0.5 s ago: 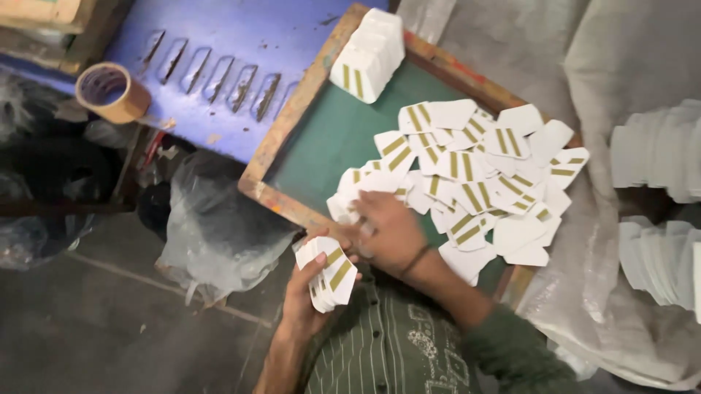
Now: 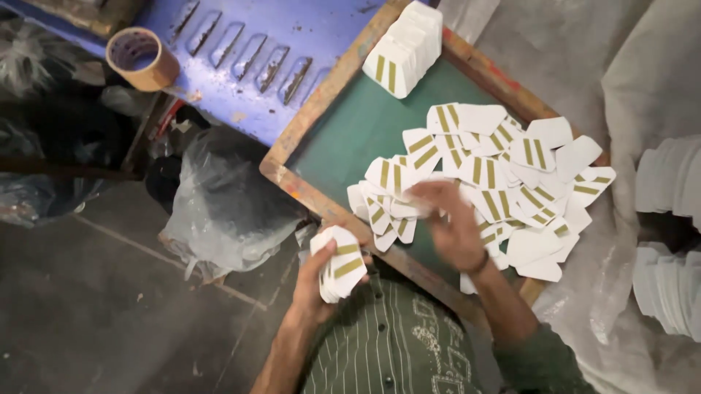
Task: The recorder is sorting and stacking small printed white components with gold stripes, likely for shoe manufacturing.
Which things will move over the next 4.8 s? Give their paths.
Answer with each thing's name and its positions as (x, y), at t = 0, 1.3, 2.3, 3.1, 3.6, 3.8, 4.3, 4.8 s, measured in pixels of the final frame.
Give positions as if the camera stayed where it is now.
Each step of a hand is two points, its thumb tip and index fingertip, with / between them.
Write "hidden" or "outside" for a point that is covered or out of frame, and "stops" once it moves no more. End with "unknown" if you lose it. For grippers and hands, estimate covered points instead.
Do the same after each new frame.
bunch of white pieces with gold stripes: (338, 264) (349, 257) (349, 255) (339, 243) (341, 247) (340, 249) (335, 252) (332, 259)
white piece with gold stripes: hidden hidden hidden hidden (398, 187) (398, 183) (381, 190) hidden
left hand: (331, 243)/(342, 221) (348, 241)/(351, 218) (357, 256)/(360, 215) (348, 244)/(337, 214) (347, 239)/(344, 217) (346, 240)/(343, 216) (347, 246)/(333, 218) (329, 245)/(333, 223)
right hand: (417, 215)/(403, 204) (402, 234)/(402, 217) (379, 249)/(377, 218) (404, 212)/(398, 202) (390, 245)/(385, 233) (408, 201)/(409, 182) (403, 212)/(407, 204) (368, 204)/(360, 168)

